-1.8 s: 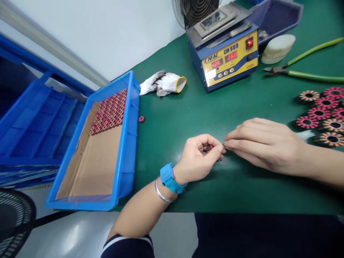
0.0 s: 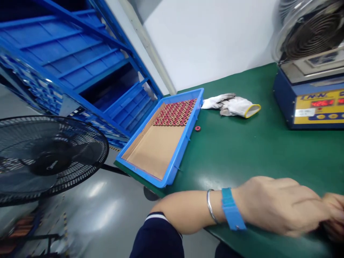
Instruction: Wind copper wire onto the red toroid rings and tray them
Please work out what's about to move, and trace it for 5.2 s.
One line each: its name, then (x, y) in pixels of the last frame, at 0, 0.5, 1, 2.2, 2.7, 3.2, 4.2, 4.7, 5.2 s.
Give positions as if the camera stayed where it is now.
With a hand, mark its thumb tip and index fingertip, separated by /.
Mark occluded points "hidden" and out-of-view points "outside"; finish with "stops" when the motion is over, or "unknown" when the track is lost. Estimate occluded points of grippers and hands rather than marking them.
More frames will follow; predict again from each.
red wire-wound toroid ring: hidden hidden (275, 185) (327, 182) (306, 186) (294, 182) (308, 202) outside outside
red wire-wound toroid ring: (198, 128) (198, 128) (198, 128) (198, 128) (198, 128) (198, 128) (198, 128) (196, 127) (224, 140)

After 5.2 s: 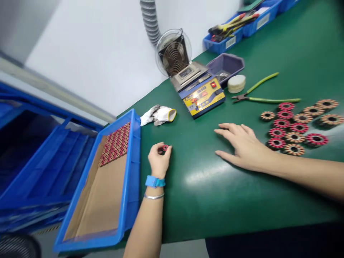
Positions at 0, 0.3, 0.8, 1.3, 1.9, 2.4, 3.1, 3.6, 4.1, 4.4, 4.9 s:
red wire-wound toroid ring: (164, 148) (202, 160) (208, 168) (209, 167) (208, 163) (206, 161) (209, 163) stops
left hand: (171, 146)/(165, 145) (212, 166)/(205, 155) (217, 172)/(210, 165) (221, 176)/(212, 165) (217, 172)/(212, 159) (212, 167)/(204, 159) (218, 173)/(210, 161) (212, 170)/(212, 160) (211, 168)/(208, 156) (212, 169)/(209, 153) (214, 169)/(211, 156)
right hand: (216, 150)/(214, 132) (210, 167)/(201, 150) (211, 169)/(210, 169) (212, 161)/(219, 167) (210, 162)/(212, 161) (212, 167)/(216, 170) (213, 156)/(220, 159) (212, 160)/(216, 165) (216, 144)/(222, 149) (211, 161)/(213, 165) (211, 161)/(214, 164)

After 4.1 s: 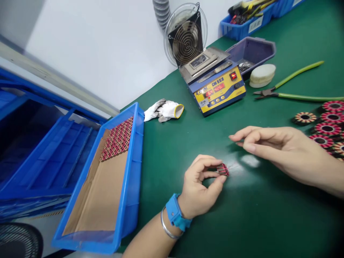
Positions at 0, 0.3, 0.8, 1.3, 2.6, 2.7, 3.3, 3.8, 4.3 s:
right hand: (239, 151)/(243, 157) (229, 171)/(229, 175) (228, 171)/(230, 174) (228, 170)/(230, 172) (227, 171)/(230, 175) (228, 170)/(231, 174) (236, 186)/(230, 182) (229, 170)/(233, 174) (235, 151)/(236, 157)

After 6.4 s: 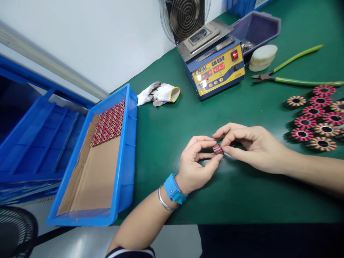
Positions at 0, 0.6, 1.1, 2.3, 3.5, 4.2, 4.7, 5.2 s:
red wire-wound toroid ring: (218, 150) (213, 148) (216, 151) (214, 157) (205, 157) (201, 153) stops
left hand: (224, 157)/(218, 146) (221, 155)/(211, 147) (225, 160)/(216, 150) (225, 165)/(219, 146) (229, 157)/(218, 162) (223, 149)/(213, 153) (221, 148)/(213, 152) (220, 147)/(212, 152)
right hand: (219, 151)/(223, 153) (228, 159)/(224, 157) (225, 149)/(228, 153) (233, 158)/(227, 161) (234, 145)/(233, 150) (225, 151)/(212, 151) stops

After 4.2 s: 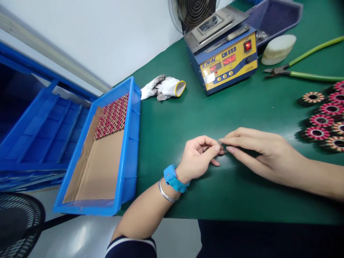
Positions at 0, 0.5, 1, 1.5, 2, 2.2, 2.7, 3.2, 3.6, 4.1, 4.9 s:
red wire-wound toroid ring: (206, 149) (205, 149) (205, 148) (209, 151) (209, 150) (208, 149) (207, 149) (210, 152) (212, 158) (209, 155) (211, 160)
left hand: (231, 146)/(219, 150) (229, 144)/(219, 148) (227, 143)/(218, 148) (235, 148)/(222, 152) (234, 147)/(220, 151) (229, 143)/(218, 149) (229, 145)/(218, 150) (234, 149)/(222, 155) (231, 159)/(225, 164) (234, 156)/(223, 159) (233, 161)/(225, 164)
right hand: (232, 147)/(219, 147) (230, 150)/(217, 146) (230, 149)/(216, 146) (227, 146)/(230, 152) (229, 144)/(231, 149) (229, 145)/(224, 144) (228, 148)/(221, 148) (234, 148)/(226, 152) (232, 154)/(237, 160) (235, 156)/(226, 156) (234, 159)/(233, 164)

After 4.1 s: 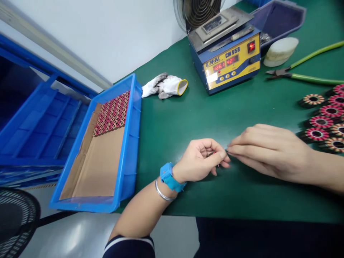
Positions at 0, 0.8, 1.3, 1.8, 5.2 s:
left hand: (236, 154)/(224, 158) (235, 159)/(226, 162) (234, 155)/(226, 161) (232, 156)/(224, 160) (228, 146)/(219, 151)
right hand: (236, 155)/(228, 154) (236, 157)/(235, 162) (237, 158)/(230, 159) (236, 158)/(230, 155) (233, 147)/(224, 139)

